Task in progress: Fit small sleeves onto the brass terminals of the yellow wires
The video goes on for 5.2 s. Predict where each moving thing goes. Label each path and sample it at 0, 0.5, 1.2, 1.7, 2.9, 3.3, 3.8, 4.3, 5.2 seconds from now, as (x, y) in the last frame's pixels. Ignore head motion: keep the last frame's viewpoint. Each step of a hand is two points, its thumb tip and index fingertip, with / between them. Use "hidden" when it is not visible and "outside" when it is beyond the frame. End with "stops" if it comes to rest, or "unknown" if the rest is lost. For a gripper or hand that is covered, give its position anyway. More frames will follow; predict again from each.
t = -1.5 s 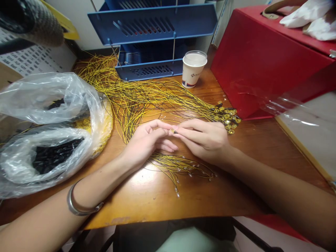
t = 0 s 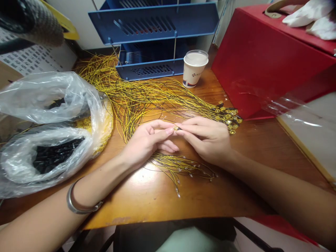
yellow wire with black-sleeved brass terminal: (176, 128) (177, 127) (178, 129) (179, 129) (178, 129) (178, 130) (179, 136) (180, 139) (181, 142)
left hand: (181, 130)/(177, 129) (180, 130)/(177, 130) (182, 131)/(176, 130) (183, 130)/(176, 131) (180, 130)/(185, 137) (180, 133)/(177, 145) (181, 140)/(171, 152) (179, 136)/(171, 157) (181, 138)/(176, 156)
right hand: (180, 131)/(173, 130) (181, 130)/(173, 129) (181, 131)/(174, 131) (182, 131)/(175, 132) (183, 132)/(174, 134) (181, 132)/(176, 133) (179, 133)/(186, 144) (179, 133)/(187, 150) (177, 135)/(181, 153)

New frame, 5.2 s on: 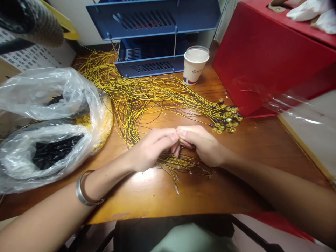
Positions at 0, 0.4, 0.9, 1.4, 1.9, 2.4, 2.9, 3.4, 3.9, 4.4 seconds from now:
left hand: (181, 135)/(175, 153) (183, 137)/(176, 155) (182, 136)/(177, 155) (181, 134)/(176, 153) (182, 133)/(172, 142) (181, 137)/(173, 146) (181, 135)/(173, 146) (181, 133)/(174, 149) (183, 137)/(177, 155) (182, 133)/(175, 152)
right hand: (176, 132)/(180, 150) (176, 132)/(176, 152) (177, 130)/(176, 150) (176, 130)/(177, 151) (175, 130)/(171, 148) (174, 130)/(174, 150) (175, 130)/(175, 150) (176, 128)/(176, 149) (177, 130)/(185, 149) (177, 129)/(178, 149)

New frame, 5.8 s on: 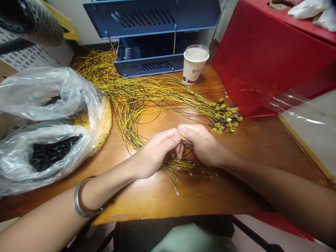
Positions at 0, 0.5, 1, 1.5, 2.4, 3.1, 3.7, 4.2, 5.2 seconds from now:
right hand: (177, 128)/(182, 149) (177, 126)/(179, 150) (176, 125)/(179, 148) (176, 128)/(179, 148) (178, 128)/(188, 146) (177, 130)/(192, 143) (178, 130)/(192, 143) (179, 131)/(191, 144) (178, 131)/(187, 149)

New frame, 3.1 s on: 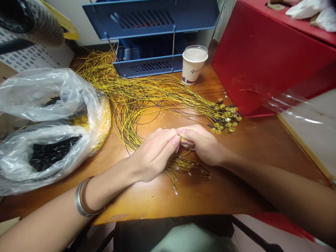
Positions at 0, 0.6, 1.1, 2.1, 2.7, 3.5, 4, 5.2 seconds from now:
left hand: (179, 138)/(174, 154) (179, 137)/(174, 153) (180, 139)/(175, 154) (181, 137)/(174, 154) (183, 141)/(180, 136) (178, 138)/(180, 139) (180, 137)/(182, 137) (180, 136)/(180, 134)
right hand: (176, 131)/(191, 143) (177, 130)/(190, 143) (177, 131)/(190, 144) (177, 131)/(186, 149) (180, 127)/(192, 142) (180, 128)/(191, 142) (180, 127)/(192, 140) (180, 126)/(192, 140)

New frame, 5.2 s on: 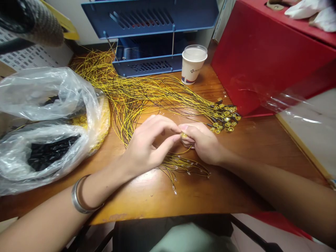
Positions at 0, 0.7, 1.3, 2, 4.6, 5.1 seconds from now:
yellow wire with black-sleeved brass terminal: (183, 135) (182, 135) (182, 134) (179, 127) (174, 119) (174, 125)
left hand: (179, 136)/(179, 134) (177, 134)/(179, 136) (177, 133)/(177, 135) (175, 131)/(174, 126) (172, 124)/(170, 121) (170, 129)/(170, 126)
right hand: (179, 126)/(191, 139) (179, 125)/(189, 139) (178, 125)/(189, 139) (182, 119)/(181, 136) unknown

